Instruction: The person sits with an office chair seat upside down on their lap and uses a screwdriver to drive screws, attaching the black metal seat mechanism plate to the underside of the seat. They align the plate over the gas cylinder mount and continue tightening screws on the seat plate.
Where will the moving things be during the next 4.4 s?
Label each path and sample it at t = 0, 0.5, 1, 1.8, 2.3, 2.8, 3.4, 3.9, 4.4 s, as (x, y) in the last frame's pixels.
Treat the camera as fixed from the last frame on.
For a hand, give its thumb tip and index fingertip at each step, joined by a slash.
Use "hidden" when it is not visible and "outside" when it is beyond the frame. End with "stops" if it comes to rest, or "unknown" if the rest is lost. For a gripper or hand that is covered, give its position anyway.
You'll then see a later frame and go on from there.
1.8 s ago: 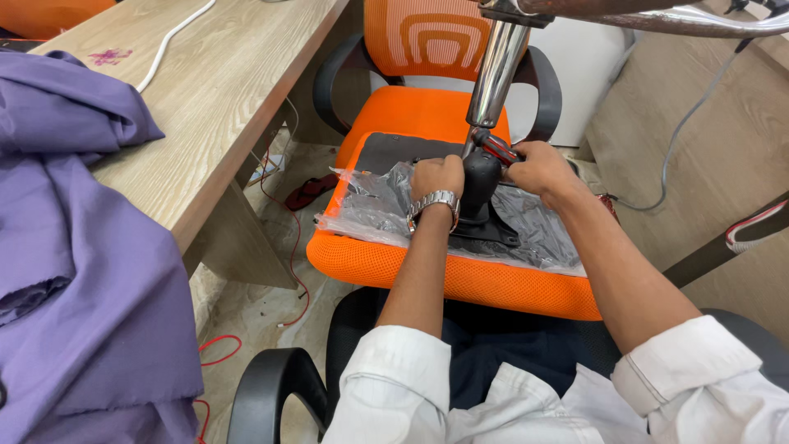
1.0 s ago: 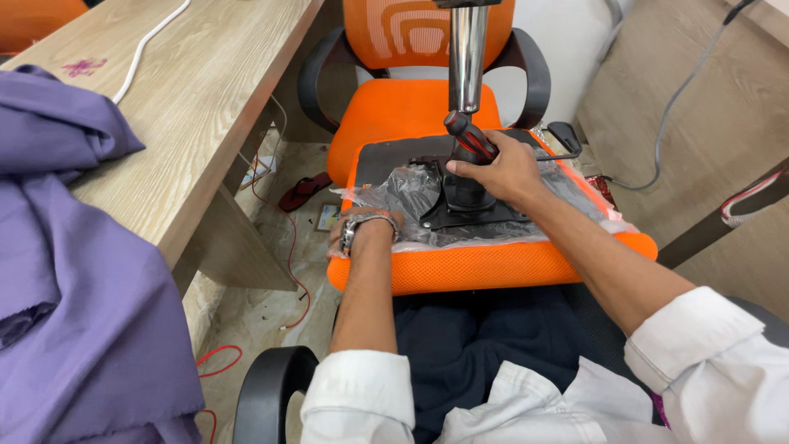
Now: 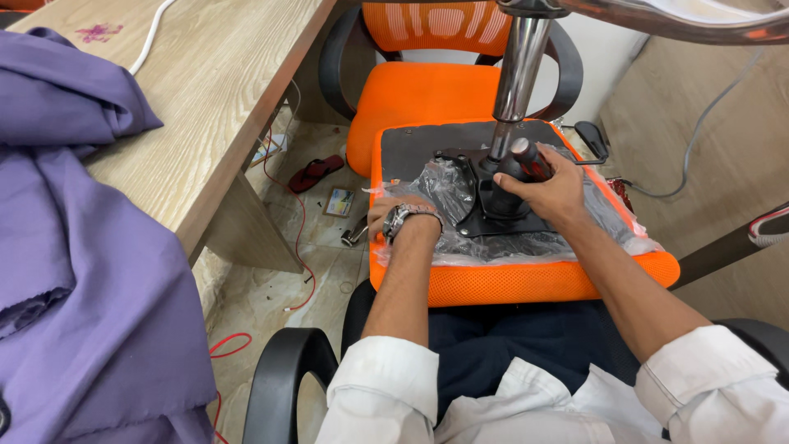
red and black screwdriver: (534, 164) (516, 162) (488, 144) (497, 145) (490, 148) (499, 146) (493, 146) stops
left hand: (435, 218)/(405, 202) (471, 235)/(466, 225) (464, 249)/(456, 215) (472, 213)/(474, 197) (468, 212)/(477, 205) (474, 209)/(476, 199) (473, 210)/(469, 206) (469, 211)/(474, 204) (475, 206)/(471, 199)
right hand: (498, 177)/(518, 147) (490, 163)/(503, 151) (478, 156)/(473, 138) (481, 163)/(483, 142) (479, 175)/(484, 150) (485, 171)/(486, 152) (475, 171)/(478, 155) (482, 174)/(479, 148) (474, 173)/(483, 170)

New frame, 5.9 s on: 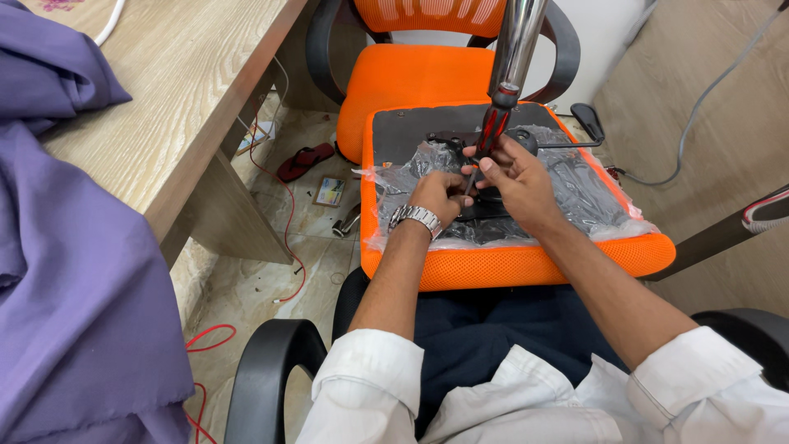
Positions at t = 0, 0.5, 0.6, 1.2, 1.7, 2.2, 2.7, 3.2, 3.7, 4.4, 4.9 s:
red and black screwdriver: (491, 133) (495, 134) (497, 133) (505, 137) (498, 138) (482, 129) (507, 139) (503, 137) (499, 134) (505, 141) (499, 139)
left hand: (470, 200)/(473, 190) (470, 205)/(471, 195) (469, 208)/(465, 198) (470, 212)/(465, 200) (466, 215)/(463, 203) (470, 216)/(459, 203) (477, 209)/(466, 198) (470, 211)/(465, 197) (469, 197)/(469, 184) (473, 203)/(466, 196) (469, 213)/(464, 200)

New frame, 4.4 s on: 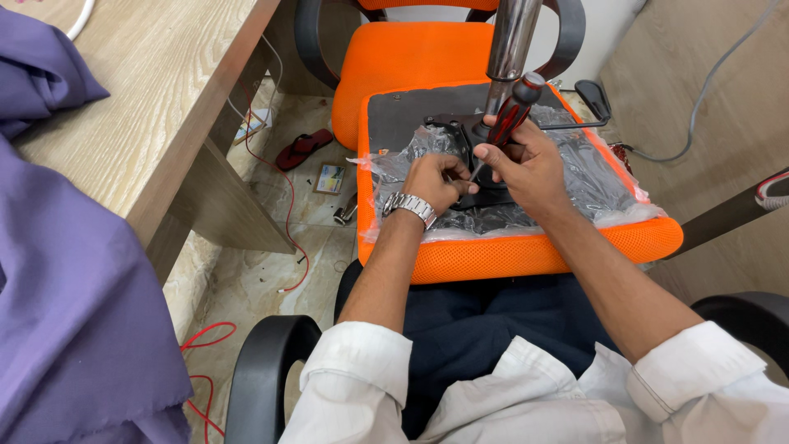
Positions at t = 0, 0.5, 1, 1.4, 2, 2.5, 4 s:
left hand: (471, 191)/(463, 184) (467, 201)/(462, 188) (465, 210)/(456, 196) (464, 210)/(455, 195) (464, 213)/(453, 201) (465, 212)/(455, 201) (464, 208)/(461, 195)

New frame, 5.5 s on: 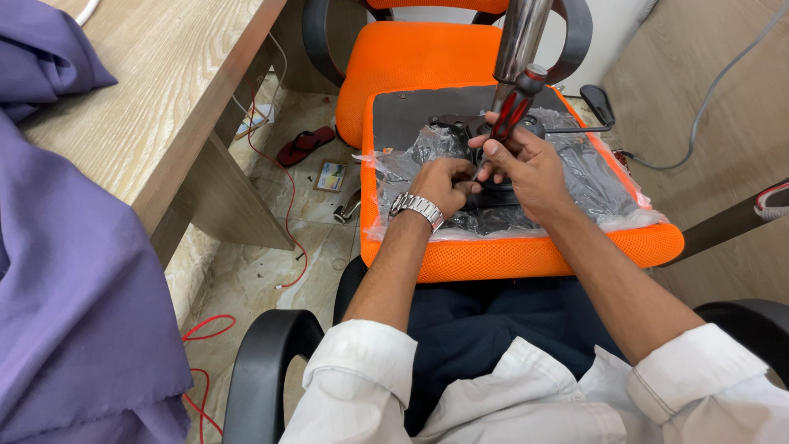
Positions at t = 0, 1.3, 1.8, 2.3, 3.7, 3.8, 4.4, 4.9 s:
red and black screwdriver: (507, 121) (499, 120) (501, 121) (501, 118) (492, 113) (497, 116) stops
right hand: (492, 142)/(488, 117) (487, 147)/(480, 132) (486, 149)/(481, 127) (487, 146)/(477, 128) (493, 143)/(480, 130) (487, 146)/(478, 133) (491, 141)/(478, 128) (491, 145)/(478, 125)

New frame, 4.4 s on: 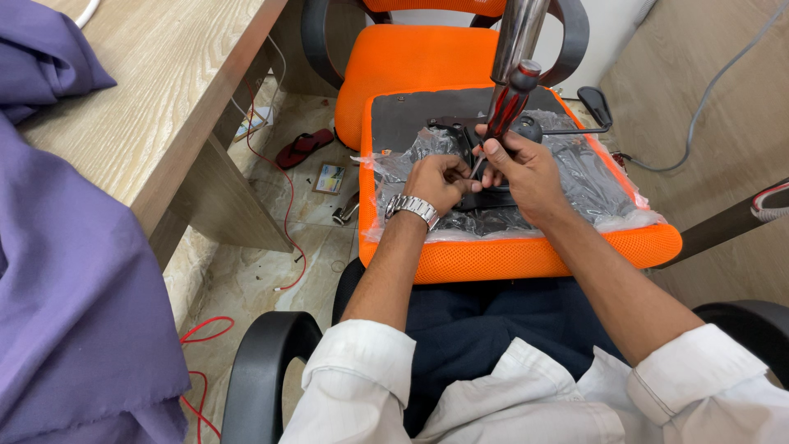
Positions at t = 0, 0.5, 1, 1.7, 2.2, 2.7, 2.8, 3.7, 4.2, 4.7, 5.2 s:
left hand: (471, 188)/(466, 178) (471, 186)/(468, 179) (480, 189)/(469, 178) (477, 190)/(478, 177) (474, 194)/(473, 182) (469, 209)/(471, 192) (469, 206)/(469, 191) (470, 204)/(466, 193) (475, 188)/(469, 176) (475, 190)/(469, 180) (470, 181)/(479, 179)
right hand: (490, 142)/(477, 129) (490, 146)/(478, 126) (487, 148)/(476, 131) (491, 146)/(488, 116) (500, 137)/(488, 119) (497, 140)/(490, 119) (498, 140)/(489, 119) (497, 142)/(489, 122) (494, 139)/(482, 123) (481, 147)/(475, 137) (486, 139)/(475, 128)

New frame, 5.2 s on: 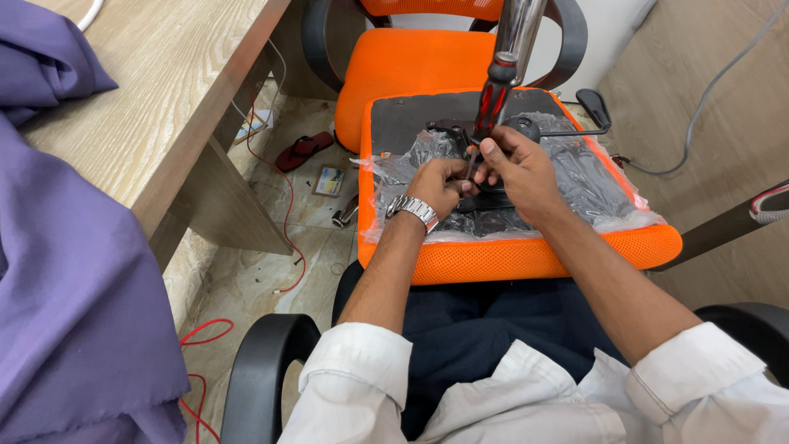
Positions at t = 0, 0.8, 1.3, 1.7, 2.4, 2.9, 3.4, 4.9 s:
left hand: (469, 183)/(478, 181) (474, 186)/(463, 185) (470, 193)/(462, 184) (470, 190)/(468, 183) (470, 203)/(471, 188) (475, 208)/(467, 192) (470, 210)/(458, 194) (467, 201)/(470, 185)

